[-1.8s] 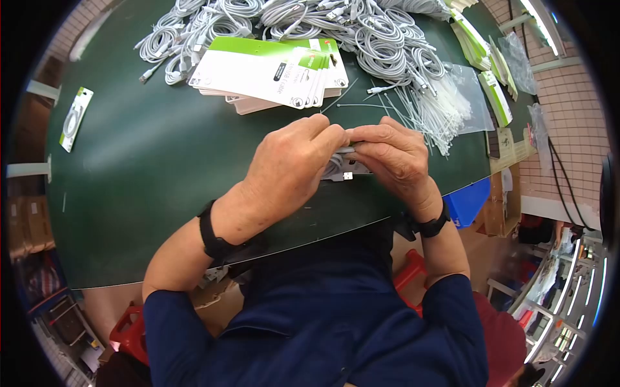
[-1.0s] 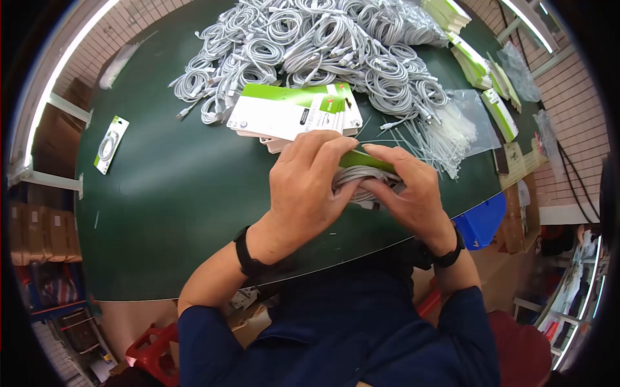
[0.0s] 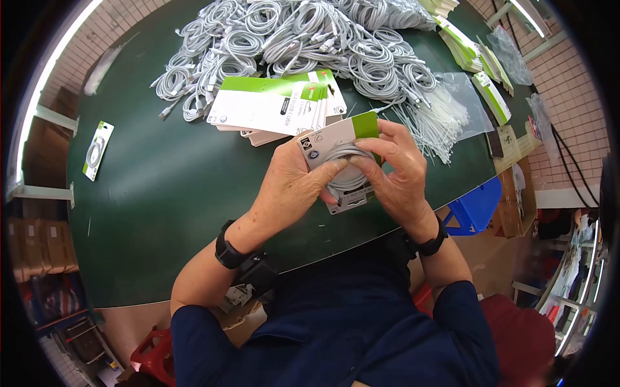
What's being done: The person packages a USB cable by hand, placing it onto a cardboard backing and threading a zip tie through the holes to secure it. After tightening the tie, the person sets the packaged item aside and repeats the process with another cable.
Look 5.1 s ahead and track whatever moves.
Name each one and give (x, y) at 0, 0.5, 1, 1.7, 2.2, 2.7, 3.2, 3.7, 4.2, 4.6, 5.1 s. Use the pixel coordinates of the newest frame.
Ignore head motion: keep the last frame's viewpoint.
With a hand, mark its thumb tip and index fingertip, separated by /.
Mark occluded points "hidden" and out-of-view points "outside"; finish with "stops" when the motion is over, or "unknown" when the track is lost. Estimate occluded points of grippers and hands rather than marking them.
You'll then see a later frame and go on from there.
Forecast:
green and white backing card: (339, 161) (337, 163) (327, 148) (328, 162) (339, 162) (355, 181) (371, 185) (363, 177) (358, 178) (354, 180) (354, 179)
coiled gray USB cable: (346, 168) (341, 168) (334, 151) (333, 164) (345, 172) (355, 191) hidden hidden hidden hidden hidden
white zip tie: (362, 127) (362, 127) (362, 127) (362, 127) (359, 124) (356, 121) (386, 140) (406, 136) (424, 170) (412, 205) (407, 204)
left hand: (343, 159)/(344, 144) (338, 160)/(341, 140) (323, 142)/(330, 129) (329, 153)/(331, 148) (340, 168)/(341, 147) (356, 200)/(356, 185) (366, 204)/(370, 183) (357, 198)/(356, 180) (354, 198)/(351, 184) (356, 205)/(351, 190) (356, 204)/(350, 190)
right hand: (356, 158)/(359, 141) (342, 158)/(336, 142) (362, 162)/(362, 135) (352, 190)/(347, 183) (367, 134)/(367, 125) (365, 131)/(371, 126) (385, 142)/(386, 135) (406, 134)/(407, 131) (409, 171)/(415, 164) (393, 207)/(404, 199) (389, 208)/(399, 197)

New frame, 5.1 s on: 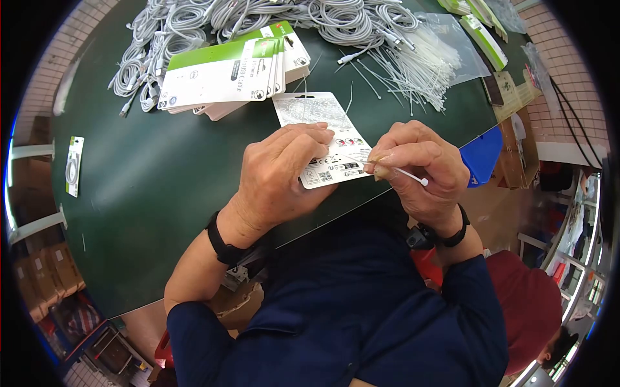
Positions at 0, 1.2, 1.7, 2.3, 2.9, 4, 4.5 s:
green and white backing card: (325, 140) (336, 164) (315, 152) (306, 145) (302, 121) (312, 129) (314, 133)
coiled gray USB cable: hidden hidden (317, 157) (305, 149) (300, 127) (309, 135) (315, 136)
white zip tie: (389, 167) (374, 147) (313, 77) (300, 69) (309, 156) (336, 129) (321, 77)
left hand: (333, 169)/(319, 154) (349, 174)/(335, 169) (288, 106)/(299, 106) (281, 105)/(291, 89) (282, 111)/(284, 75) (295, 118)/(298, 82) (300, 121)/(302, 85)
right hand: (370, 172)/(380, 159) (362, 165)/(355, 159) (359, 78)/(349, 66) (322, 145)/(305, 131) (319, 148)/(308, 135) (316, 139)/(341, 137) (340, 111)/(321, 88)

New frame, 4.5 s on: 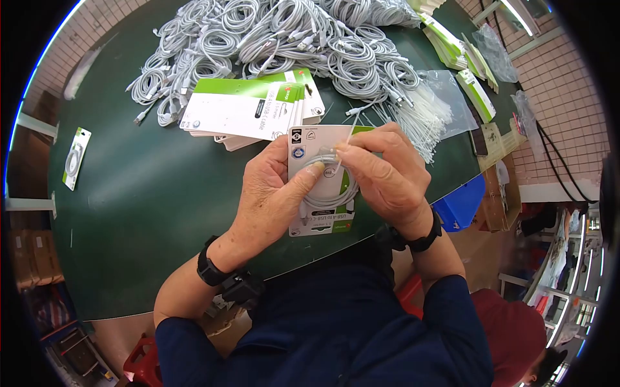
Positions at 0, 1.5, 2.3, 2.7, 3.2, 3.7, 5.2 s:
green and white backing card: (327, 179) (325, 178) (324, 177) (337, 190) (328, 187) (323, 196) (282, 166)
coiled gray USB cable: (328, 182) (328, 186) (329, 186) (342, 199) (337, 197) (327, 205) (268, 173)
white zip tie: (349, 137) (339, 162) (335, 172) (346, 191) (342, 185) hidden hidden
left hand: (318, 167)/(322, 136) (326, 175)/(327, 146) (324, 174)/(325, 144) (336, 191)/(335, 163) (332, 185)/(331, 162) (338, 190)/(326, 166) (275, 205)/(267, 164)
right hand: (350, 162)/(342, 144) (344, 166)/(342, 156) (368, 152)/(373, 136) (354, 158)/(343, 159) (338, 155)/(340, 156) (326, 146)/(345, 145) (323, 154)/(306, 139)

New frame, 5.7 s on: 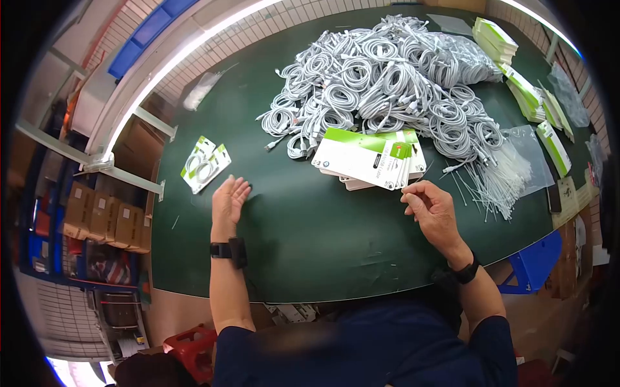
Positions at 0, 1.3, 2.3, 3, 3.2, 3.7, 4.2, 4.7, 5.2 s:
coiled gray USB cable: (485, 135) (490, 129) (471, 129) (433, 183) (427, 191) (408, 226) (405, 233) (401, 245) (403, 238)
left hand: (230, 175)/(233, 176) (477, 133)/(481, 134) (469, 157)/(464, 141) (392, 155)/(415, 196) (377, 152)/(417, 169) (394, 192)/(410, 206) (407, 227)/(400, 198) (398, 240)/(402, 230) (399, 225)/(405, 213)
right hand: (407, 197)/(403, 193) (491, 195)/(490, 195) (471, 183)/(454, 159) (469, 170)/(445, 185) (461, 185)/(440, 202) (430, 206)/(413, 226) (432, 214)/(413, 220) (407, 248)/(410, 254) (406, 242)/(407, 247)

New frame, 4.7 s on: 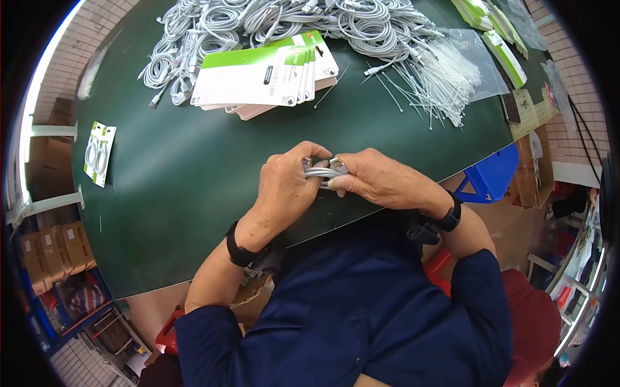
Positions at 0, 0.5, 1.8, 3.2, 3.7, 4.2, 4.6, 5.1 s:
coiled gray USB cable: (323, 173) (322, 165) (349, 117) (376, 142) (393, 115) (386, 108) (383, 101) (392, 88)
green and white backing card: (239, 77) (239, 77) (239, 77) (239, 77) (239, 77) (256, 80) (263, 64) (349, 148)
left hand: (319, 166)/(321, 153) (314, 149)/(319, 132) (365, 178)/(379, 151) (357, 187)/(391, 183) (340, 161)/(365, 136) (253, 111)/(254, 56) (248, 92)/(252, 59) (314, 167)/(324, 152)
right hand: (329, 178)/(338, 182) (327, 169)/(331, 175) (373, 123)/(349, 89) (397, 185)/(397, 159) (403, 162)/(417, 139) (393, 146)/(408, 126) (394, 130)/(404, 113) (400, 125)/(418, 113)

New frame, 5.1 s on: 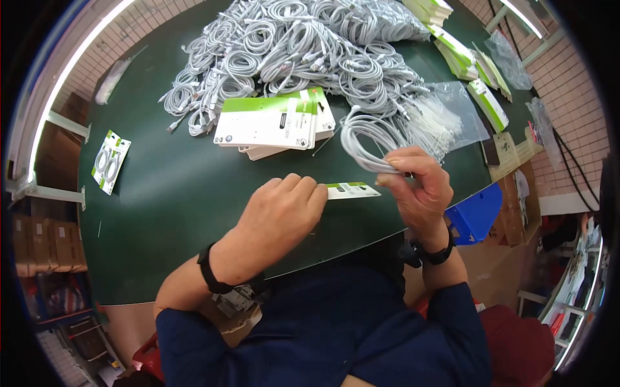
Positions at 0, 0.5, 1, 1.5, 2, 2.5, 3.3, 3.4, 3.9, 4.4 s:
coiled gray USB cable: (374, 143) (350, 151) (341, 178) (342, 174) (334, 180) (330, 179) (331, 180) (332, 180) (352, 209) (295, 123)
green and white backing card: (339, 192) (348, 187) (318, 205) (331, 185) (327, 184) (324, 181) (325, 179) (327, 180) (357, 208) (306, 125)
left hand: (310, 205)/(318, 193) (335, 200)/(338, 195) (311, 204)/(328, 204) (331, 204)/(342, 195) (333, 198)/(335, 194) (327, 186)/(326, 183) (328, 181)/(329, 183) (329, 184)/(328, 184) (347, 211)/(346, 207) (289, 128)/(281, 115)
right hand: (379, 173)/(393, 162) (345, 177)/(359, 166) (342, 209)/(351, 199) (347, 204)/(350, 194) (336, 211)/(339, 200) (334, 210)/(334, 196) (340, 204)/(338, 195) (341, 207)/(339, 196) (389, 158)/(392, 146) (365, 154)/(372, 154)

